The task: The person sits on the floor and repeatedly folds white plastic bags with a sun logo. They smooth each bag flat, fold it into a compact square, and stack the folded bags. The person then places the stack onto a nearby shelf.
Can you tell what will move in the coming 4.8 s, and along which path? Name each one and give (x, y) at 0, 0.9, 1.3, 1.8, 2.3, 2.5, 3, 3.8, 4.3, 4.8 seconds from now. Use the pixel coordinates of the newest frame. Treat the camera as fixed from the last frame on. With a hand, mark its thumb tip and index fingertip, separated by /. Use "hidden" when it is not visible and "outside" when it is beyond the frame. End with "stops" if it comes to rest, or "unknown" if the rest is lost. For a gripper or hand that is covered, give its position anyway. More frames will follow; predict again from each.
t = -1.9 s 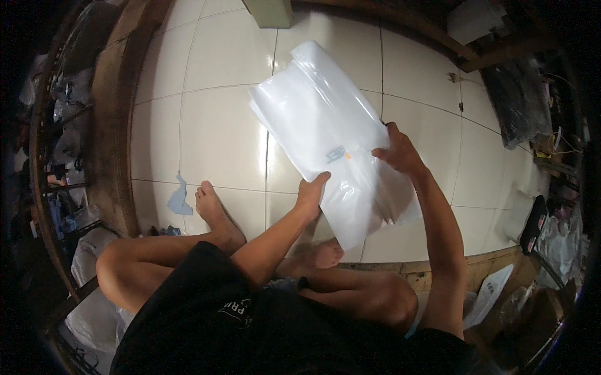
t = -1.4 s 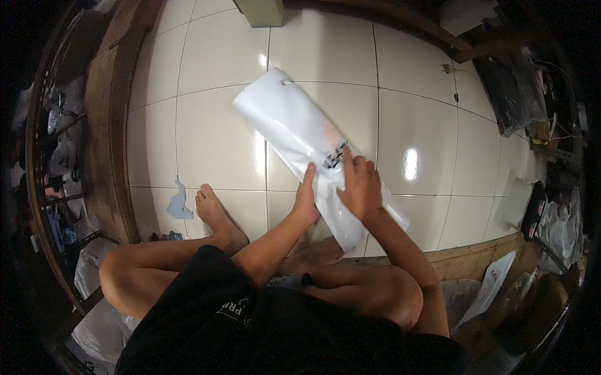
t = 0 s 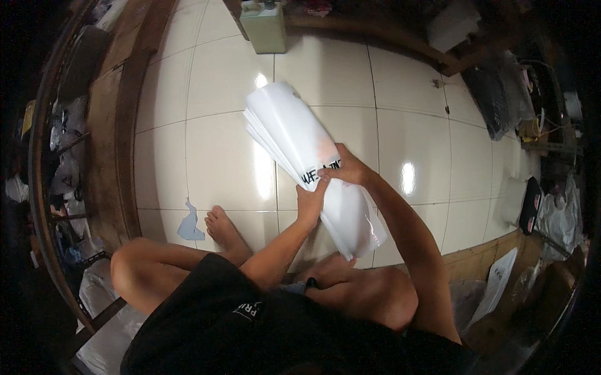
stack of white printed plastic bags: (315, 164) (412, 136) (405, 106) (415, 112) (398, 111) (402, 108) (414, 108) (420, 109) (414, 115) (431, 118)
left hand: (330, 179)/(313, 173) (351, 200)/(336, 123) (339, 185)/(328, 98) (337, 178)/(343, 90) (333, 177)/(346, 91) (332, 174)/(344, 90) (332, 170)/(345, 95) (339, 181)/(348, 98) (348, 182)/(349, 96) (347, 184)/(352, 99)
right hand: (318, 172)/(328, 149) (373, 179)/(388, 149) unknown

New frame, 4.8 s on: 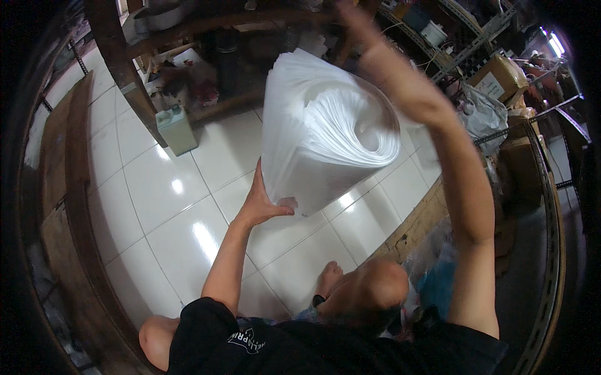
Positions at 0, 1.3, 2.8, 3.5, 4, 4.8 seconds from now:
left hand: (293, 216)/(262, 157) (294, 218)/(259, 162) (300, 215)/(268, 161) (302, 213)/(273, 161) (302, 214)/(274, 161) (294, 211)/(269, 157)
right hand: (361, 60)/(340, 20) (313, 126)/(300, 20) (319, 113)/(310, 43) (360, 37)/(336, 26) (318, 97)/(312, 43) (371, 177)/(419, 107)

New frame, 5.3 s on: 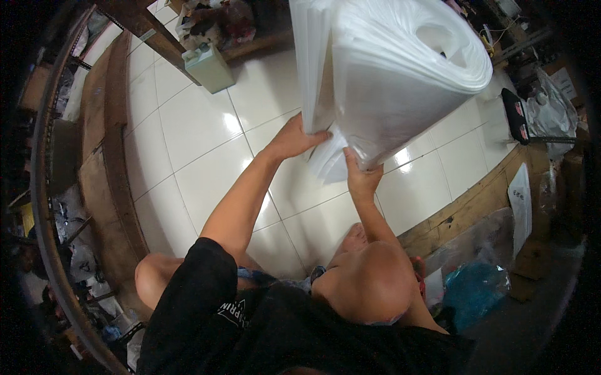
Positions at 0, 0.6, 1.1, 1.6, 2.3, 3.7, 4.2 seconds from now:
stack of white printed plastic bags: (380, 84) (341, 136) (327, 143) (338, 142) (340, 141) (333, 151) (333, 150)
left hand: (332, 134)/(327, 113) (317, 148)/(308, 152) (308, 164)/(303, 169) (305, 160)/(301, 165) (302, 154)/(294, 155) (313, 182)/(310, 189) (315, 192)/(304, 203)
right hand: (346, 149)/(366, 140) (360, 133)/(364, 121) (334, 168)/(323, 145) (397, 128)/(406, 116) (386, 135)/(392, 127) (352, 102)/(349, 94) (346, 101)/(347, 91)

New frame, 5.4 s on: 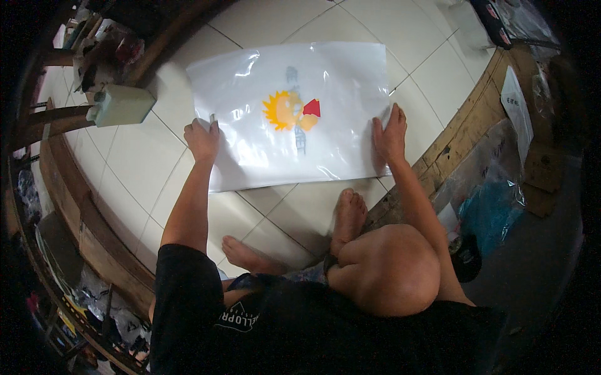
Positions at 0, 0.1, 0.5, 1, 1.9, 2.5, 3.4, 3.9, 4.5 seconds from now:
left hand: (215, 122)/(197, 121) (214, 124)/(196, 120) (215, 125)/(195, 120) (371, 153)/(362, 122) (262, 156)/(241, 135) (260, 166)/(240, 145) (280, 82)/(259, 57) (302, 85)/(299, 67) (256, 93)/(241, 78)
right hand: (376, 120)/(391, 107) (364, 133)/(380, 109) (352, 151)/(365, 124) (354, 150)/(365, 125) (355, 137)/(368, 112) (340, 87)/(352, 55) (343, 88)/(352, 55) stops

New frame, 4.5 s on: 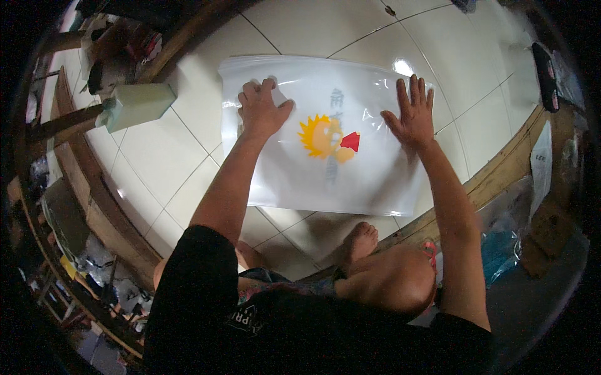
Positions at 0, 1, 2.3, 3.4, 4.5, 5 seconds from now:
stack of white printed plastic bags: (327, 137) (327, 137) (326, 136) (302, 146) (291, 106) (298, 132)
left hand: (288, 103)/(272, 83) (286, 136)/(278, 126) (240, 121)/(249, 123) (249, 144)/(259, 141) (282, 177)/(251, 150) (279, 185)/(253, 137)
right hand: (384, 113)/(402, 82) (372, 147)/(392, 117) (407, 154)/(414, 141) (351, 145)/(365, 120) (323, 171)/(345, 123) (403, 299)/(436, 122)

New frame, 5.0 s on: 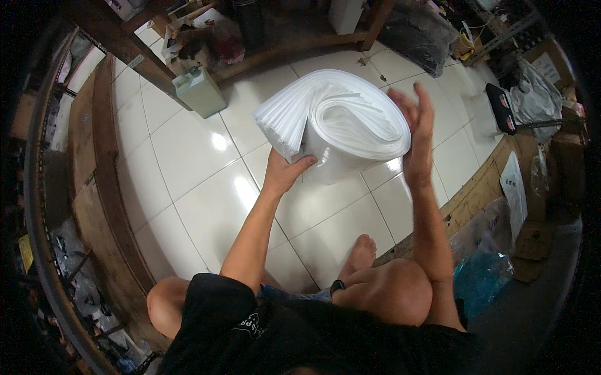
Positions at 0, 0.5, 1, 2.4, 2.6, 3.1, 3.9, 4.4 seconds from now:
stack of white printed plastic bags: (333, 127) (332, 134) (319, 128) (339, 136) (341, 135) (349, 127) (352, 124) (343, 130)
left hand: (316, 159)/(299, 131) (309, 154)/(304, 142) (317, 167)/(305, 133) (323, 171)/(302, 122) (324, 166)/(300, 117) (324, 167)/(300, 121) (326, 162)/(308, 121) (327, 168)/(308, 118)
right hand: (420, 136)/(408, 88) (259, 149)/(260, 62) (301, 131)/(302, 47) (276, 120)/(278, 35) (277, 103)/(278, 33) (274, 57)/outside (352, 78)/(355, 31) (331, 155)/(329, 64)

